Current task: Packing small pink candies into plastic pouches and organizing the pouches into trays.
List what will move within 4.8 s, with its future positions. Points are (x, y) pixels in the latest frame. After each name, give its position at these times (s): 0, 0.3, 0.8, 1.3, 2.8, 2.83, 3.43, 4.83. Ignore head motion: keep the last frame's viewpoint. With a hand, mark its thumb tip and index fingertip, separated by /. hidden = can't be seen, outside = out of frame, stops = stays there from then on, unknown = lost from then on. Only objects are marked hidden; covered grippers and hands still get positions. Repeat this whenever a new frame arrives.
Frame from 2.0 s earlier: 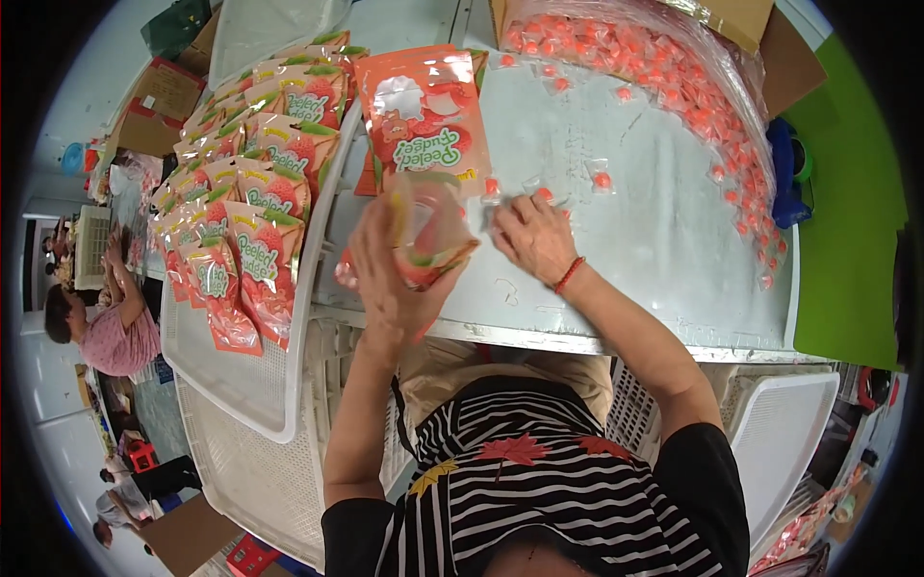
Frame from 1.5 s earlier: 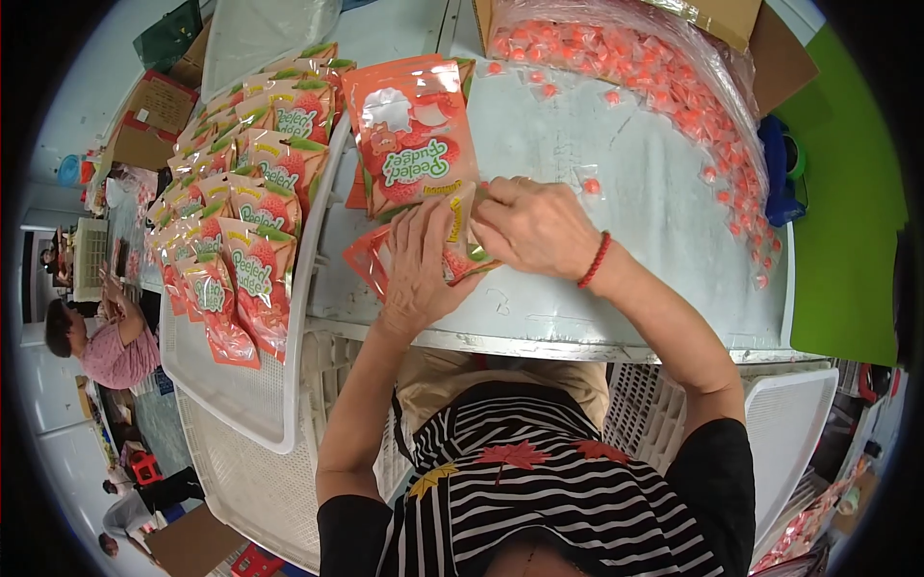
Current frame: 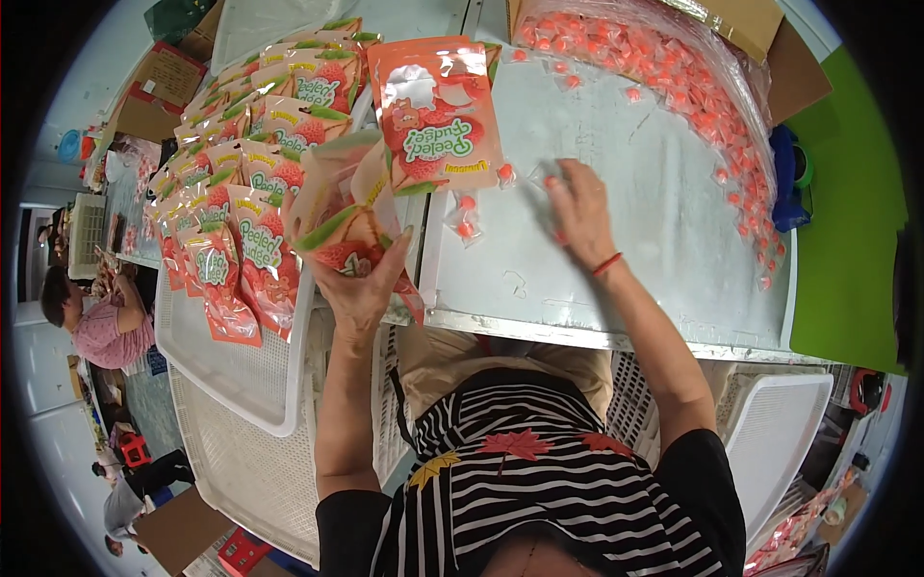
pink Peeled Fudge pouch: (354, 224) (340, 241) (345, 247) (355, 242) (468, 206) (468, 204) (452, 224) (487, 188)
pink Peeled Fudge pouch: (436, 115) (436, 115) (456, 139) (431, 121) stops
handful of wrapped pink candies: (484, 209) (485, 212) (518, 233) (516, 235) (545, 135) (538, 140) hidden hidden
left hand: (389, 237)/(310, 210) (379, 257)/(300, 231) (390, 262)/(307, 231) (399, 264)/(307, 224) (514, 229)/(453, 166) (513, 227)/(453, 165) (524, 228)/(477, 161) (542, 227)/(427, 166)
right hand: (552, 188)/(562, 165) (456, 226)/(506, 163) (533, 195)/(546, 161) (535, 194)/(527, 158) (583, 83)/(561, 85) (573, 88)/(552, 88) (490, 152)/(484, 112) (628, 194)/(628, 183)

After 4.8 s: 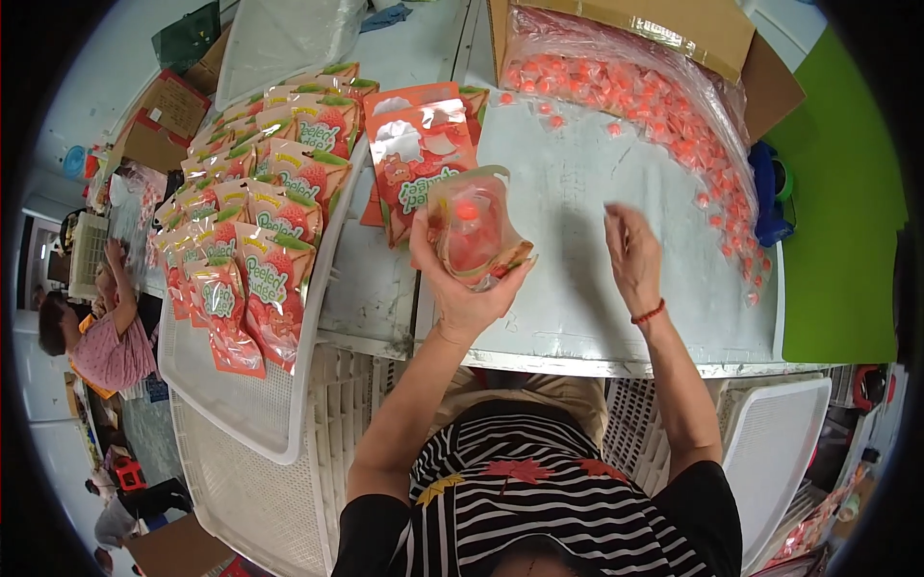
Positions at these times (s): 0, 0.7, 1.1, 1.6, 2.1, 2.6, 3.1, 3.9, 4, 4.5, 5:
pink Peeled Fudge pouch: (472, 231) (451, 246) (475, 306) (476, 318) (465, 311) (469, 311) (441, 357) (453, 379) (452, 384) (377, 364) (184, 316)
left hand: (525, 264)/(417, 213) (511, 277)/(388, 225) (428, 248)/(453, 247) (442, 270)/(452, 255) (440, 285)/(451, 275) (434, 282)/(437, 266) (404, 303)/(427, 291) (455, 328)/(447, 313) (450, 333)/(442, 318) (340, 338)/(338, 319) (296, 343)/(194, 322)
right hand: (608, 226)/(607, 215) (498, 295)/(497, 276) (524, 315)/(510, 290) (520, 349)/(519, 308) (521, 303)/(525, 278) (530, 288)/(535, 264) (508, 291)/(512, 277) (483, 322)/(497, 312) (480, 326)/(493, 315) (439, 334)/(462, 321) (235, 305)/(238, 274)

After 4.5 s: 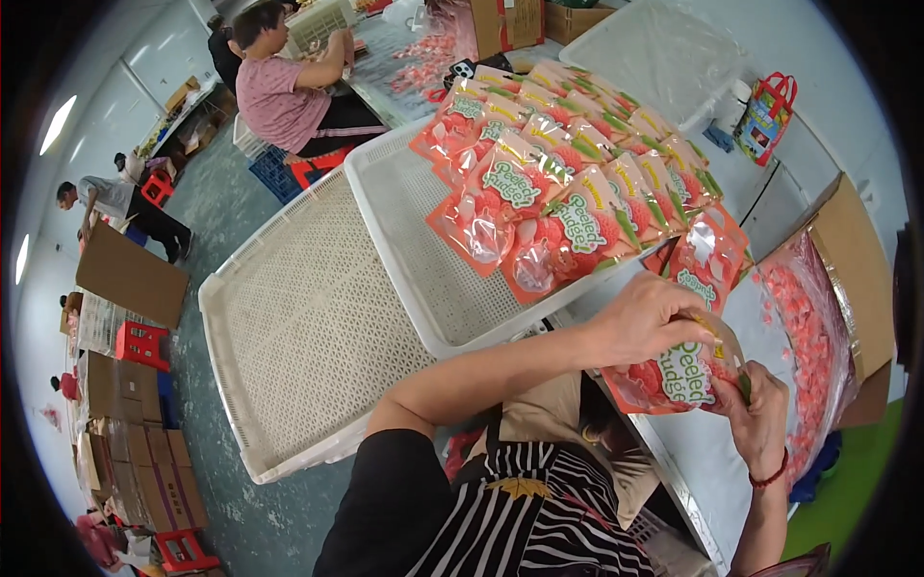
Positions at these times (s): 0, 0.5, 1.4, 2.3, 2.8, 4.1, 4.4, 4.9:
pink Peeled Fudge pouch: (679, 372) (628, 201) (456, 121) (441, 135) stops
pink Peeled Fudge pouch: (706, 267) (706, 267) (706, 267) (700, 278) (700, 274) (721, 327) (728, 383) (703, 416)
left hand: (704, 341)/(704, 329) (622, 302)/(573, 195) (489, 131)/(447, 123) (661, 314)/(679, 303) (672, 312)/(662, 293) (701, 361)/(718, 357) (699, 440)/(732, 419) (679, 448)/(732, 414)
right hand: (717, 388)/(737, 391) (663, 246)/(664, 228) (692, 386)/(688, 381) (666, 411)/(665, 405) (669, 408)/(667, 401) (720, 359)/(712, 342) (739, 397)/(734, 376) (703, 428)/(690, 423)

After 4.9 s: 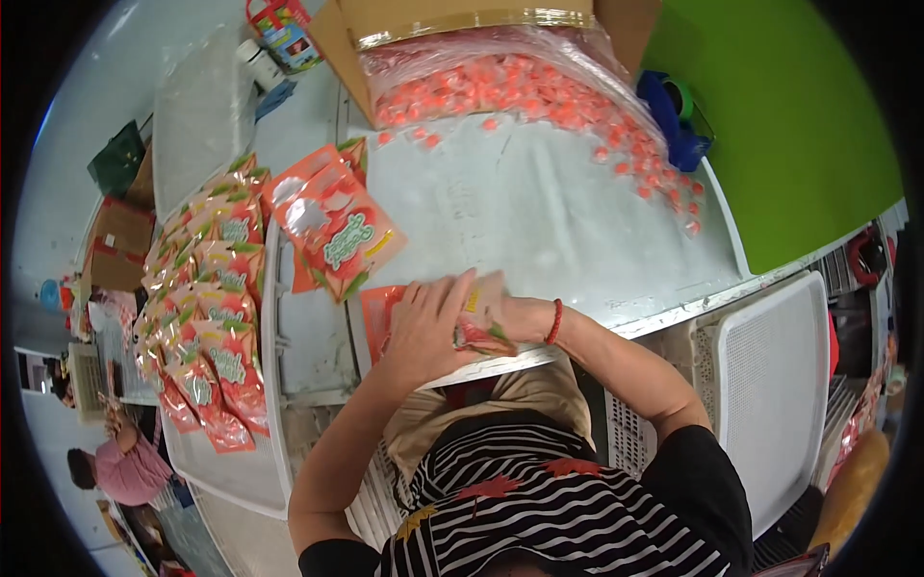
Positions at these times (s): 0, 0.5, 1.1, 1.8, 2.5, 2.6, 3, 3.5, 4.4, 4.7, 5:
pink Peeled Fudge pouch: (440, 317) (410, 307) (402, 336) (381, 343) (346, 337) (344, 334) (351, 321) (341, 329) (340, 325) (335, 331) (344, 317)
handful of wrapped pink candies: hidden (613, 130) (535, 215) (529, 228) (423, 286) stops
handful of wrapped pink candies: hidden hidden hidden hidden hidden hidden hidden hidden hidden (506, 109) (499, 130)
left hand: (478, 346)/(465, 273) (442, 329)/(402, 266) (432, 352)/(374, 303) (410, 353)/(347, 310) (371, 349)/(301, 318) (368, 349)/(300, 316) (373, 341)/(308, 302) (366, 344)/(299, 312) (368, 342)/(296, 310) (359, 348)/(291, 316) (369, 337)/(301, 304)
right hand: (460, 318)/(453, 325) (587, 138)/(605, 116) (542, 209)/(539, 190) (536, 235)/(547, 196) (504, 146)/(516, 122) (535, 125)/(551, 106) (566, 165)/(562, 152) (606, 180)/(597, 172) (412, 267)/(407, 244) (475, 126)/(482, 103) (483, 160)/(491, 143)

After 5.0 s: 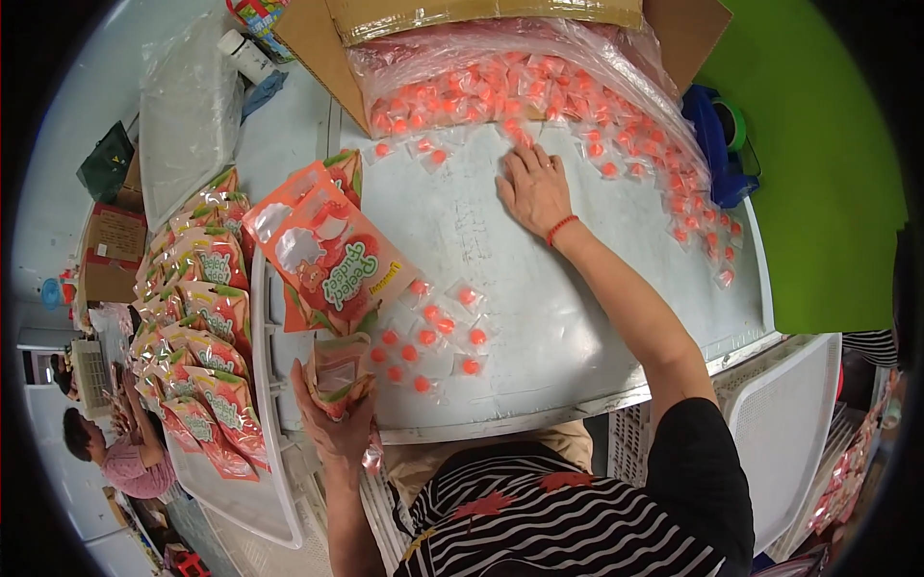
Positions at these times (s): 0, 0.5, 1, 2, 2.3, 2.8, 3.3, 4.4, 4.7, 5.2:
pink Peeled Fudge pouch: (341, 379) (339, 383) (331, 388) (337, 388) (337, 400) (386, 366) (398, 358) (382, 335) (232, 416) (302, 392)
handful of wrapped pink candies: (423, 346) (423, 346) (423, 346) (423, 346) (423, 346) hidden hidden hidden (407, 341) (462, 295)
handful of wrapped pink candies: (520, 149) (527, 206) (527, 206) (522, 226) (513, 273) (511, 277) (449, 330) hidden hidden hidden
left hand: (369, 390)/(294, 364) (362, 393)/(292, 367) (358, 397)/(286, 370) (363, 399)/(286, 373) (363, 406)/(286, 384) (429, 374)/(366, 332) (444, 370)/(379, 322) (424, 353)/(323, 312) (268, 403)/(218, 398) (335, 402)/(253, 380)
right hand: (499, 182)/(508, 160) (509, 143)/(504, 129) (628, 145)/(608, 143) (504, 216)/(496, 183) (504, 306)/(492, 258) (499, 275)/(505, 269) (440, 333)/(438, 324) (382, 323)/(380, 299) (382, 385)/(376, 354) (427, 342)/(419, 315)

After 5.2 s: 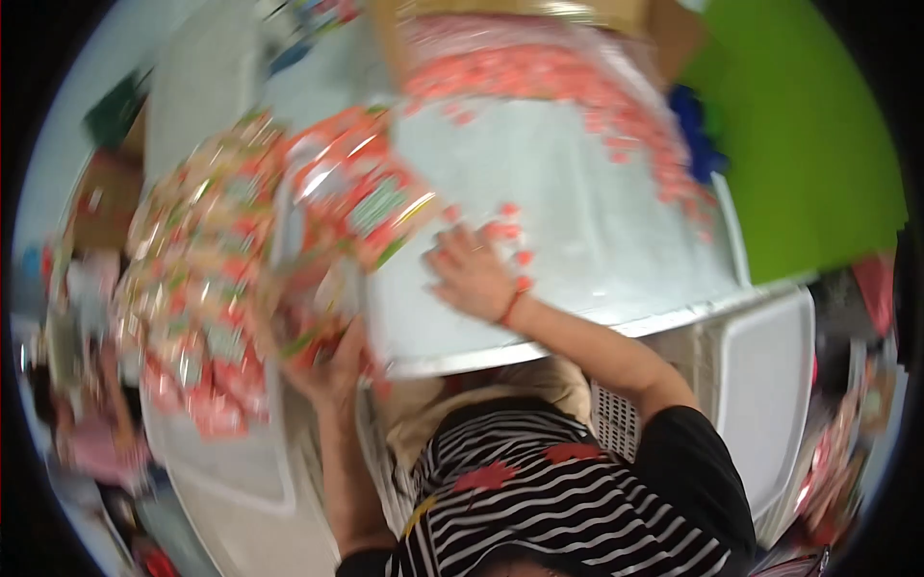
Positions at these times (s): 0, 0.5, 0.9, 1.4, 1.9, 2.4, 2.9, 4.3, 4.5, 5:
pink Peeled Fudge pouch: (318, 310) (398, 260) (410, 255) (384, 245) (297, 337) (314, 324) (334, 310) (408, 289) (385, 248) (303, 314)
handful of wrapped pink candies: (465, 245) (448, 154) (413, 186) hidden hidden hidden hidden hidden hidden hidden
handful of wrapped pink candies: (510, 238) (510, 238) (510, 238) (505, 232) (501, 226) (456, 204) (460, 201) hidden hidden hidden
left hand: (352, 321)/(265, 296) (408, 276)/(359, 224) (435, 261)/(381, 206) (432, 265)/(358, 220) (337, 338)/(267, 320) (347, 327)/(296, 314) (377, 318)/(283, 293) (451, 260)/(379, 206) (428, 259)/(335, 216) (335, 307)/(281, 308)
right hand: (432, 286)/(427, 257) (447, 136)/(440, 157) (428, 157)/(424, 179) (471, 223)/(470, 205) (501, 251)/(525, 202) (433, 227)/(455, 177) (442, 216)/(447, 195) (385, 200)/(392, 193) (495, 144)/(477, 139) (459, 262)/(461, 228)

